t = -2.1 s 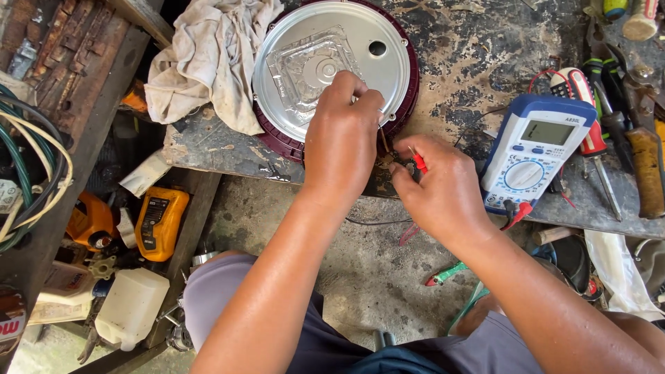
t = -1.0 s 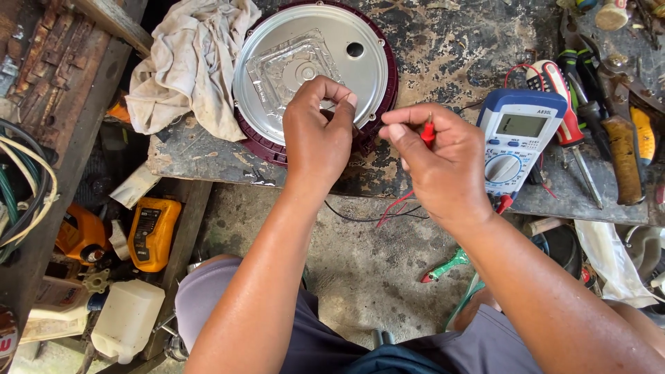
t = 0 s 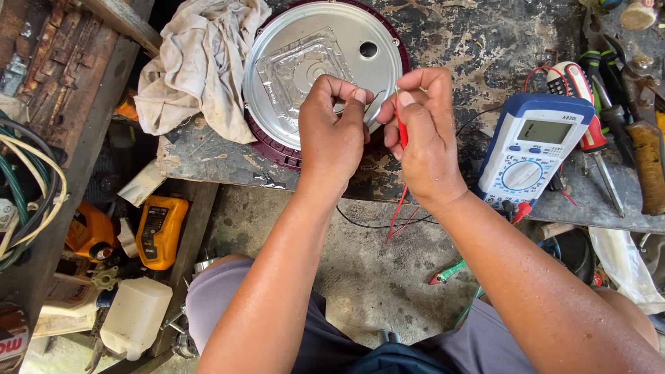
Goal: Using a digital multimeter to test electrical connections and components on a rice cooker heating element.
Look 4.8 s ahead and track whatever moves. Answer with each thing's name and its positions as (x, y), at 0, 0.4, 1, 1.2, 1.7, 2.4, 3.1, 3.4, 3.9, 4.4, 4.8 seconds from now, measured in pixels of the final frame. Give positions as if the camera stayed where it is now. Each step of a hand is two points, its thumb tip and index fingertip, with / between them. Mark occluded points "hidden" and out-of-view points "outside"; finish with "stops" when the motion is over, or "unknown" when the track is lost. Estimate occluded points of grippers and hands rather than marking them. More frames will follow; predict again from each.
red multimeter probe: (402, 129) hidden hidden hidden hidden hidden hidden hidden hidden (426, 128) (587, 156)
right hand: (400, 100)/(401, 88) (391, 107)/(382, 92) (386, 109)/(381, 100) (386, 109)/(381, 100) (394, 108)/(380, 91) (382, 114)/(379, 92) (392, 109)/(380, 98) (392, 109)/(380, 99) (392, 110)/(379, 100) (396, 131)/(403, 102) (527, 156)/(556, 176)

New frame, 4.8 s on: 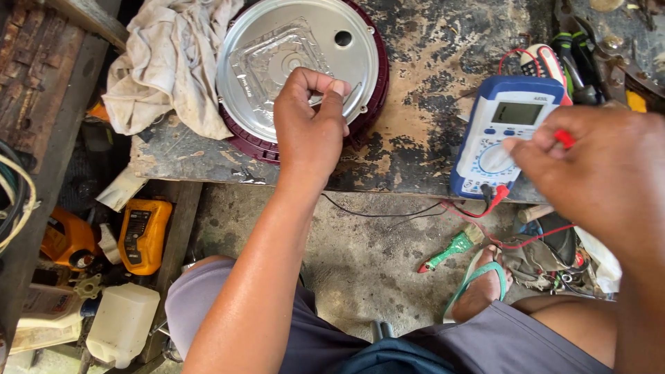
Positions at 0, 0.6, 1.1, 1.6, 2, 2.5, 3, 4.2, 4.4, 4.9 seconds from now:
red multimeter probe: (563, 138) (521, 172) (524, 166) (387, 129) (377, 106) (370, 115) (375, 106) (376, 107) (384, 124) (380, 131)
thin sleeved heater wire: (353, 97) (352, 97) (354, 100) (355, 105) (357, 107) (356, 108) (358, 106) (357, 108) (359, 112) (351, 118)
right hand: (506, 141)/(534, 160) (485, 161)/(505, 168) (493, 169)/(512, 157) (387, 143)/(377, 108) (375, 118)/(363, 85) (372, 123)/(365, 86) (377, 112)/(363, 87) (376, 115)/(366, 86) (361, 125)/(367, 97) (355, 129)/(364, 109)

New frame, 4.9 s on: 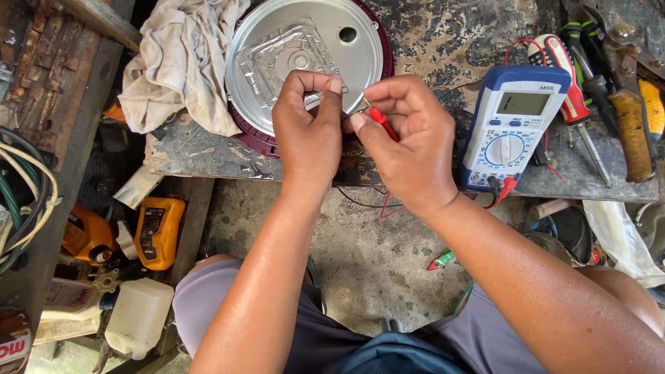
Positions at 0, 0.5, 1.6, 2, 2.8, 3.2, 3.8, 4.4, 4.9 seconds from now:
red multimeter probe: (380, 119) (382, 120) (384, 116) (388, 115) (391, 107) (381, 116) (382, 124) (393, 99) (386, 69)
left hand: (333, 81)/(333, 88) (337, 85)/(336, 90) (336, 106)/(333, 99) (339, 108)/(338, 101) (334, 116)/(342, 118) (330, 109)/(336, 110) (325, 103)/(329, 104) (338, 103)/(335, 111) (324, 99)/(323, 105)
right hand: (356, 118)/(364, 97) (350, 118)/(352, 123) (359, 117)/(352, 116) (360, 113)/(354, 109) (364, 100)/(360, 102) (359, 109)/(349, 113) (357, 121)/(351, 122) (365, 101)/(360, 86) (356, 66)/(355, 75)

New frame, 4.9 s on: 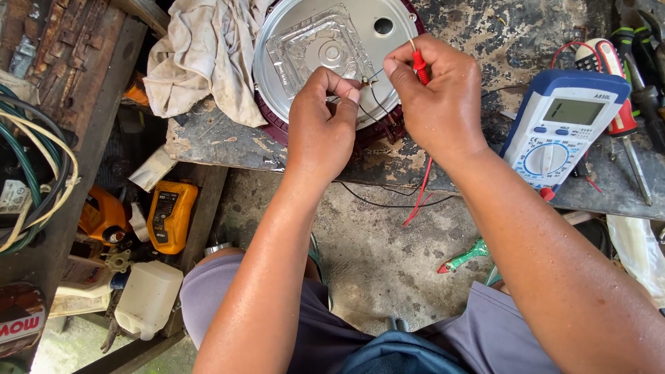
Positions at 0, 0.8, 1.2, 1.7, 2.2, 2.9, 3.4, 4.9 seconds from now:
red multimeter probe: (420, 65) (422, 49) (397, 74) (399, 69) (399, 69) (415, 83) (400, 77) (389, 82)
thin sleeved heater wire: (378, 104) (390, 103) (392, 100) (391, 102) (392, 101) (382, 108) (383, 118) (365, 81)
left hand: (352, 93)/(351, 100) (380, 77)/(380, 83) (381, 78)/(381, 86) (382, 80)/(382, 87) (381, 82)/(381, 89) (345, 55)/(344, 85) (362, 96)/(360, 76) (354, 89)/(351, 87)
right hand: (388, 60)/(387, 71) (422, 63)/(417, 45) (402, 80)/(393, 60) (408, 77)/(387, 56) (408, 77)/(388, 56) (392, 82)/(387, 73) (387, 85)/(376, 72) (376, 84)/(369, 77)

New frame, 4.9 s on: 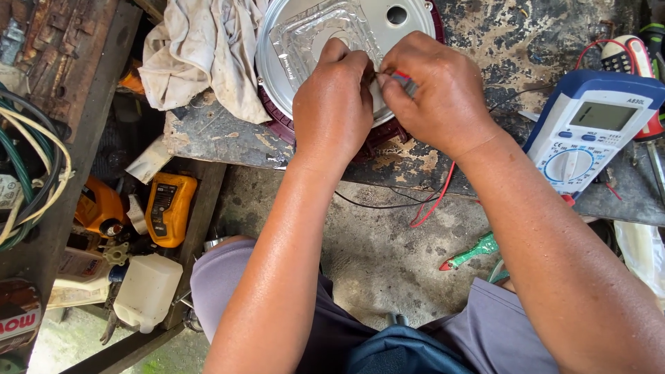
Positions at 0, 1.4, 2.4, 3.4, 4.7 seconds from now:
red multimeter probe: (402, 76) (425, 91) (422, 98) (439, 110) (440, 123)
thin sleeved heater wire: (376, 75) (390, 85) (397, 89) (412, 104) (405, 105)
left hand: (364, 83)/(361, 80) (380, 76)/(364, 84) (365, 102)/(366, 92) (372, 100)/(374, 92) (380, 104)/(374, 95)
right hand: (389, 78)/(382, 71) (399, 90)/(397, 91) (397, 96)/(393, 89) (424, 101)/(422, 100) (412, 119)/(414, 113)

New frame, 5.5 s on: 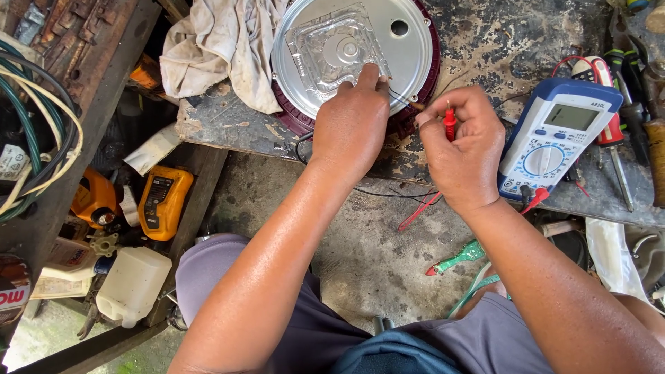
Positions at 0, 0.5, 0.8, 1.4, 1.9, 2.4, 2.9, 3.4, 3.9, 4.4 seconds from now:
red multimeter probe: (450, 123) (460, 121) (462, 131) (469, 136) (479, 163) (489, 168) (494, 165) (504, 154) (494, 165) (478, 178)
thin sleeved heater wire: (412, 104) (414, 103) (416, 108) (417, 108) (418, 115) (425, 114) (432, 113) (431, 106) (420, 109) (420, 109)
left hand: (379, 103)/(374, 95) (381, 101)/(374, 94) (373, 108)/(374, 97) (374, 108)/(375, 95) (371, 106)/(374, 89) (359, 114)/(373, 90) (393, 134)/(395, 113) (390, 125)/(395, 113) (374, 113)/(377, 121) (382, 135)/(373, 117)
right hand: (426, 117)/(435, 108) (426, 108)/(429, 109) (425, 116)/(432, 120) (431, 120)/(437, 121) (450, 144)/(448, 151) (463, 149)/(454, 160) (471, 144)/(461, 155) (480, 132)/(469, 146) (474, 150)/(461, 164) (459, 168)/(445, 177)

